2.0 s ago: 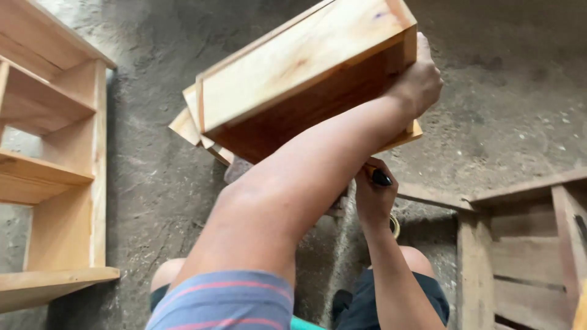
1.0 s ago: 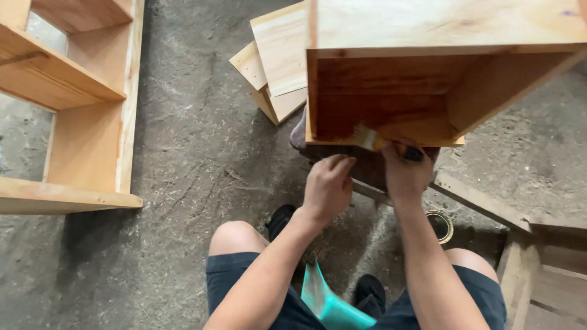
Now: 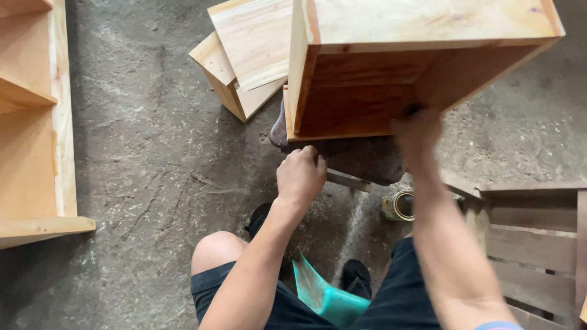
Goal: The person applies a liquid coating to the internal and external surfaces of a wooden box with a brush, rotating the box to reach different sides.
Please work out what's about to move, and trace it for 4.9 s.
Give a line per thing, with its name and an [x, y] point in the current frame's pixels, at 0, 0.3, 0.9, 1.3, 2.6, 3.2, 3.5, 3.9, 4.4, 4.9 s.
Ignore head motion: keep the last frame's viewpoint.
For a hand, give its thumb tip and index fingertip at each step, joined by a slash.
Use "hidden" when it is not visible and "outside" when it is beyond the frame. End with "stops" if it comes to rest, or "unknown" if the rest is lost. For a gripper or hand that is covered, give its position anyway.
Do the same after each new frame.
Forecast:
wooden drawer box: [399, 60] [399, 60] [399, 60] [399, 60] [399, 60] [399, 60] [399, 60] [399, 60] [399, 60] [394, 48]
paintbrush with yellow and black handle: [409, 110] [415, 107] [380, 93] [407, 93] [418, 118] [392, 137] [382, 121] [359, 116] [348, 97] [405, 120]
left hand: [321, 154]/[316, 154] [331, 154]/[326, 155] [337, 154]/[333, 151] [340, 156]/[334, 151] [341, 158]/[337, 149] [341, 156]/[338, 149] [337, 158]/[334, 149] [339, 158]/[334, 149] [318, 143]/[314, 136] [307, 129]/[270, 99]
right hand: [388, 116]/[404, 113] [400, 102]/[414, 96] [377, 97]/[384, 86] [396, 92]/[408, 80] [404, 118]/[409, 114] [398, 133]/[404, 130] [388, 121]/[397, 112] [359, 118]/[373, 106] [350, 104]/[354, 97] [395, 116]/[402, 116]

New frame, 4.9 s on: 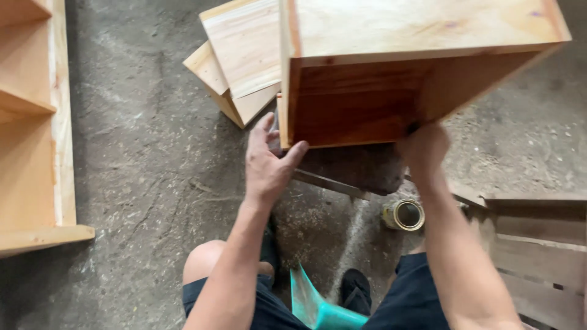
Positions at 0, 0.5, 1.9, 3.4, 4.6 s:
wooden drawer box: [394, 64] [354, 76] [335, 130] hidden [387, 70]
paintbrush with yellow and black handle: [410, 128] [430, 151] [439, 228] [457, 235] [336, 102]
left hand: [306, 144]/[268, 112] [288, 130]/[272, 69] [287, 131]/[285, 138] unknown
right hand: [399, 125]/[407, 124] [428, 153]/[429, 146] [440, 225]/[442, 221] [476, 247]/[469, 239] [325, 105]/[331, 94]

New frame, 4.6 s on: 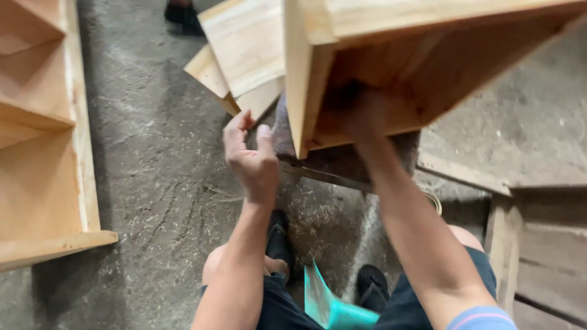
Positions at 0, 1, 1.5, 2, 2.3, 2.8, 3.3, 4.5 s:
paintbrush with yellow and black handle: [347, 96] [341, 140] [348, 144] [333, 118] [399, 92] [378, 109] [395, 143] [359, 125]
left hand: [261, 131]/[247, 114] [275, 126]/[262, 107] [285, 137]/[275, 116] [287, 134]/[279, 115] [288, 131]/[280, 112] [291, 134]/[283, 113] [291, 134]/[283, 117] [308, 134]/[277, 109]
right hand: [335, 101]/[341, 89] [336, 138]/[341, 132] [349, 140]/[355, 129] [331, 121]/[347, 110] [373, 104]/[388, 99] [381, 104]/[392, 101] [397, 136]/[401, 132] [354, 123]/[359, 117]

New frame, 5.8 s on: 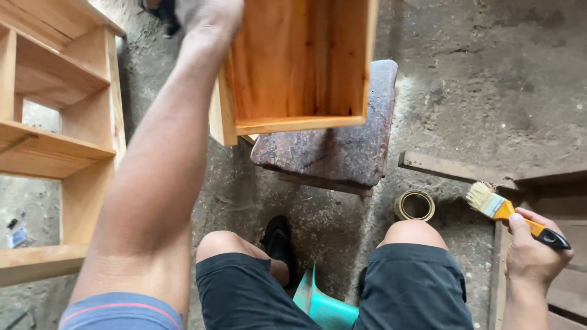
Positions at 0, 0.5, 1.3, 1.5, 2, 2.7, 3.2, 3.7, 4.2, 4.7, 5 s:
wooden drawer box: [293, 64] [300, 101] [270, 106] [273, 104] [284, 100] stops
paintbrush with yellow and black handle: [509, 213] [492, 228] [296, 182] [420, 149] [455, 220] [458, 229] [477, 221] [337, 182] [278, 195] [360, 139] [327, 180]
teal plastic chair: [321, 307] [321, 307] [321, 307] [321, 307] [321, 307] outside outside outside stops
left hand: [228, 2]/outside [233, 102]/[226, 94] [263, 190]/[239, 172] [282, 184]/[248, 162] [364, 274]/[359, 250] [331, 317]/[331, 309] [335, 303]/[330, 299] [329, 264]/[321, 245] [339, 266]/[334, 246] [337, 264]/[332, 242] [338, 258]/[330, 240]
right hand: [515, 219]/[516, 214] [504, 230]/[504, 228] [304, 184]/[304, 173] [427, 156]/[432, 149] [459, 220]/[463, 216] [460, 226]/[464, 223] [491, 225]/[488, 220] [341, 189]/[345, 173] [290, 201]/[285, 187] [354, 146]/[350, 134] [329, 185]/[323, 176]

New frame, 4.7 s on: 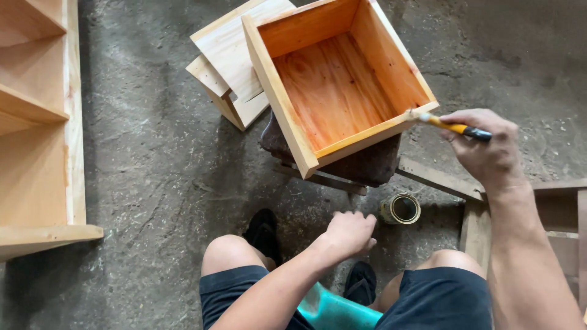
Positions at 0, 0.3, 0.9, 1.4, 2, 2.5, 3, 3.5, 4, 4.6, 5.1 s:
wooden drawer box: [335, 84] [335, 84] [335, 84] [335, 84] [335, 84] [335, 84] [335, 84] [334, 94] [329, 95] [337, 86] [333, 97]
paintbrush with yellow and black handle: [445, 124] [406, 157] [448, 133] [323, 168] [319, 130] [319, 184] [440, 172] [461, 179] [462, 177] [472, 175] [541, 270]
left hand: [372, 244]/[366, 225] [375, 238]/[366, 223] [378, 238]/[368, 221] [367, 235]/[359, 219] [370, 247]/[362, 231] [360, 244]/[363, 225] [315, 193]/[294, 180] [282, 156]/[299, 168] [263, 144]/[280, 153] [311, 63]/[286, 94] [319, 82]/[285, 91]
right hand: [434, 130]/[437, 118] [405, 162]/[406, 152] [441, 137]/[445, 127] [327, 177]/[315, 162] [317, 139]/[317, 124] [320, 191]/[313, 178] [443, 178]/[445, 173] [469, 183]/[471, 176] [470, 181]/[471, 173] [479, 179]/[483, 172] [540, 286]/[537, 282]

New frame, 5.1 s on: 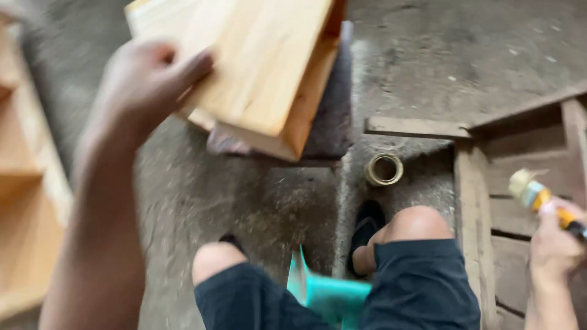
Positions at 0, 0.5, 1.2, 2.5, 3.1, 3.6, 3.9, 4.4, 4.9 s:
wooden drawer box: [261, 69] [271, 128] [271, 128] [271, 128] [277, 102] [295, 81] [289, 43] [301, 22] [300, 24]
paintbrush with yellow and black handle: [545, 202] outside outside [423, 200] [423, 193] [488, 238] [519, 185] [372, 155] [388, 128]
left hand: [203, 65]/[180, 84] [297, 278]/[296, 266] outside [233, 160]/[224, 149] [332, 109]/[326, 106] [281, 57]/[284, 66] [282, 40]/[279, 47] [294, 20]/[282, 14] [293, 23]/[279, 16]
right hand: [544, 219]/[541, 216] outside outside [425, 199]/[427, 196] [422, 193]/[426, 191] [508, 250]/[494, 241] [530, 199]/[536, 192] [384, 160]/[387, 150] [395, 144]/[394, 131]

